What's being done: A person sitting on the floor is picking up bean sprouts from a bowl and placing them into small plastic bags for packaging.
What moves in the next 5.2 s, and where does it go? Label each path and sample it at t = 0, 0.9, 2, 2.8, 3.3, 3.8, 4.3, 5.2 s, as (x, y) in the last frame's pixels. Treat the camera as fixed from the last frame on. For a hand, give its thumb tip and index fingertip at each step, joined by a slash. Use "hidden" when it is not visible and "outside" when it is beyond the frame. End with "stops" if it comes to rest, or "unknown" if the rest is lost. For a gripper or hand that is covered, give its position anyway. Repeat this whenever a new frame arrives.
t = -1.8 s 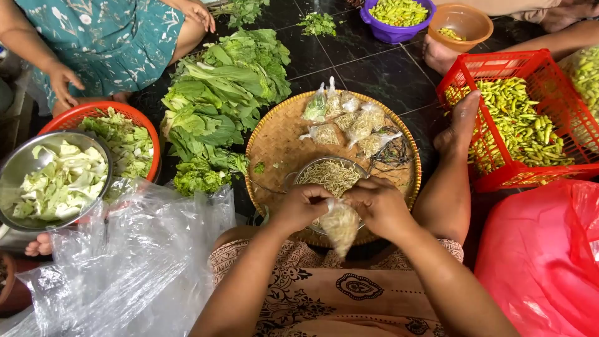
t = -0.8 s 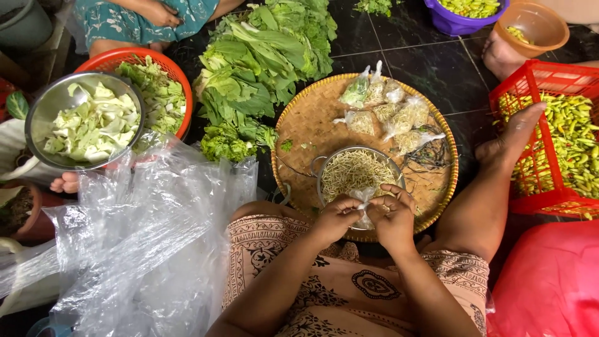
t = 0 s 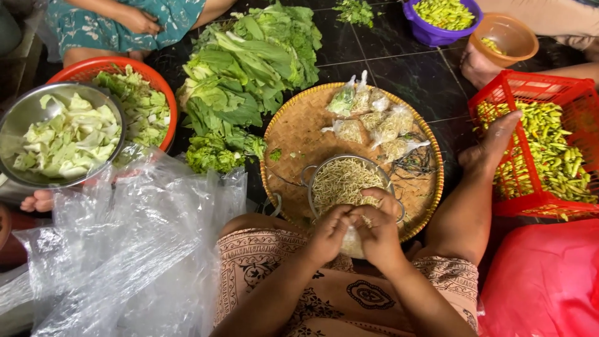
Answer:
small plastic bag of bean sprouts: (352, 241) (367, 107) stops
small clear plastic bag: hidden hidden (315, 196) (342, 199) (335, 213) (332, 206) (345, 200) (335, 213)
left hand: (347, 215)/(360, 212) (97, 174)/(82, 167) (277, 157)/(283, 151) (350, 234)/(348, 226) (352, 235)/(349, 218) (348, 233)/(338, 222) (340, 230)/(338, 221) (339, 243)/(336, 188)
right hand: (349, 215)/(349, 219) (346, 159)/(347, 147) (351, 239)/(344, 216) (350, 217)/(361, 231) (360, 217)/(354, 209) (359, 214)/(356, 217) (355, 218)/(354, 222) (345, 226)/(343, 214)

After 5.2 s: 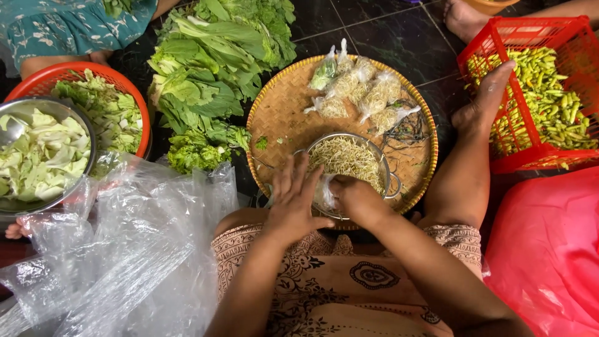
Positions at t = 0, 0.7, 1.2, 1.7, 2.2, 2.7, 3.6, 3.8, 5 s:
small clear plastic bag: (325, 192) (320, 179) (320, 172) (325, 176) (330, 174) (328, 178) (319, 184) (321, 183) (328, 177)
left hand: (331, 221)/(321, 166) (315, 188)/(314, 156) (326, 185)/(316, 155) (329, 185)/(325, 160) (325, 180)/(324, 176) (322, 178)/(321, 177) (312, 178)/(308, 175) (315, 170)/(312, 171) (323, 180)/(317, 169)
right hand: (336, 203)/(334, 192) (355, 184)/(348, 169) (336, 177)/(329, 162) (328, 183)/(329, 170) (332, 180)/(336, 167) (332, 182)/(332, 163) (344, 198)/(335, 185) (349, 182)/(347, 171) (333, 179)/(334, 163)

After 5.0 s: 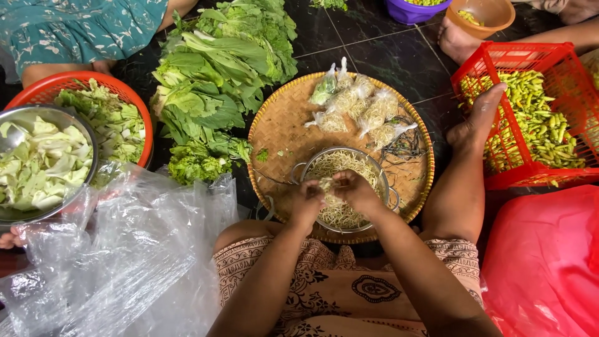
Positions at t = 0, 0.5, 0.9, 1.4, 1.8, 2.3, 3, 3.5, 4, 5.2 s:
small clear plastic bag: (328, 190) (324, 188) (325, 188) (339, 175) (348, 164) (349, 155) (353, 155) (351, 191) (374, 141) (336, 185)
left hand: (323, 193)/(316, 182) (332, 196)/(319, 177) (320, 194)/(317, 182) (332, 176)/(330, 169) (347, 155)/(352, 146) (351, 181)/(329, 136) (360, 188)/(364, 185) (352, 201)/(345, 203) (361, 139)/(375, 135) (330, 203)/(332, 200)
right hand: (333, 192)/(334, 177) (328, 192)/(336, 178) (331, 198)/(335, 189) (359, 167)/(356, 157) (353, 179)/(350, 144) (376, 135)/(368, 130) (385, 134)/(376, 130) (386, 188)/(375, 189) (366, 198)/(350, 199) (332, 209)/(337, 208)

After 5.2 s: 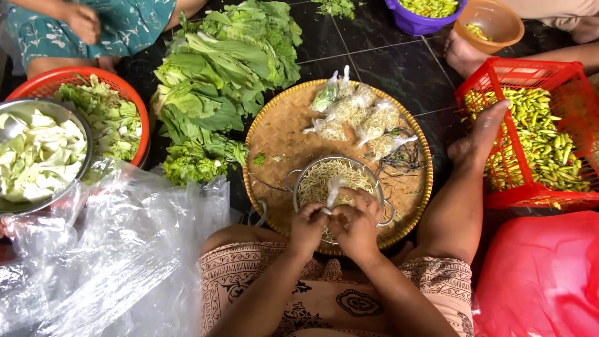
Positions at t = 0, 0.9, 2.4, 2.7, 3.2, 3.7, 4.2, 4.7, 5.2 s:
small clear plastic bag: (334, 195) (334, 214) (351, 122) stops
small clear plastic bag: hidden hidden hidden (201, 180) (306, 207) (318, 216) (338, 213) (333, 217) (325, 207)
left hand: (326, 213)/(329, 210) (329, 217)/(321, 199) (126, 170)/(120, 169) (223, 170)/(209, 173) (324, 237)/(320, 235) (317, 228)/(322, 232) (323, 227)/(324, 223) (321, 229)/(324, 225) (315, 223)/(316, 217)
right hand: (327, 220)/(332, 219) (330, 225)/(330, 229) (354, 215)/(354, 202) (322, 221)/(326, 197) (337, 233)/(340, 231) (344, 233)/(335, 231) (340, 232)/(341, 232) (343, 235)/(342, 234) (335, 226)/(341, 216)

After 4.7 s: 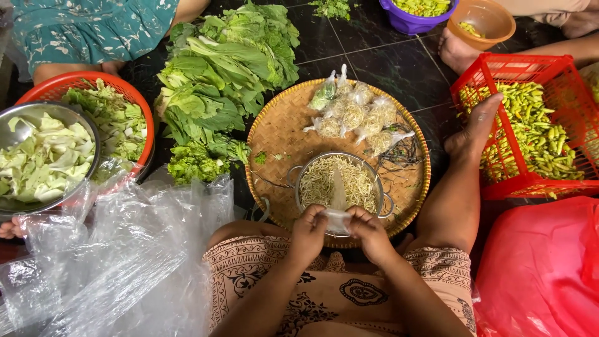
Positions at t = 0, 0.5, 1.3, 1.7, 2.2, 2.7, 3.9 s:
small clear plastic bag: (337, 206) (329, 197) (320, 215) (307, 188) (312, 194) (312, 193) (323, 196)
left hand: (325, 218)/(328, 214) (319, 212)/(320, 206) (315, 229)/(329, 182) (305, 208)/(298, 163) (305, 204)/(303, 173) (308, 207)/(301, 173) (322, 209)/(322, 174)
right hand: (347, 224)/(346, 222) (339, 214)/(345, 205) (321, 223)/(317, 219) (360, 218)/(365, 191) (353, 214)/(353, 198) (351, 221)/(348, 197) (334, 203)/(330, 188)

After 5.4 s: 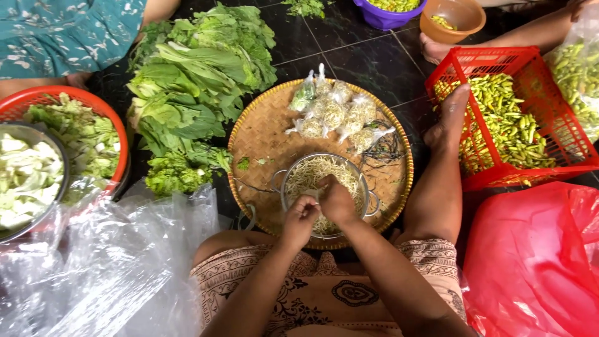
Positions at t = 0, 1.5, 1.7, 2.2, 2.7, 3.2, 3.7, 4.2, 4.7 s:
small clear plastic bag: (313, 198) (315, 198) (314, 194) (316, 195) (307, 199) (312, 194) (316, 181) (313, 183) (317, 192)
left hand: (319, 209)/(317, 205) (304, 192)/(305, 190) (305, 192)/(306, 186) (315, 204)/(316, 195) (304, 194)/(307, 191) (317, 202)/(306, 190) (298, 173)/(301, 166) (299, 182)/(301, 173) (313, 177)/(318, 168)
right hand: (318, 201)/(318, 188) (327, 190)/(330, 178) (315, 198)/(316, 187) (314, 201)/(321, 192) (313, 202)/(305, 192) (315, 202)/(318, 189) (343, 161)/(334, 153) (322, 177)/(316, 171) (320, 192)/(323, 186)

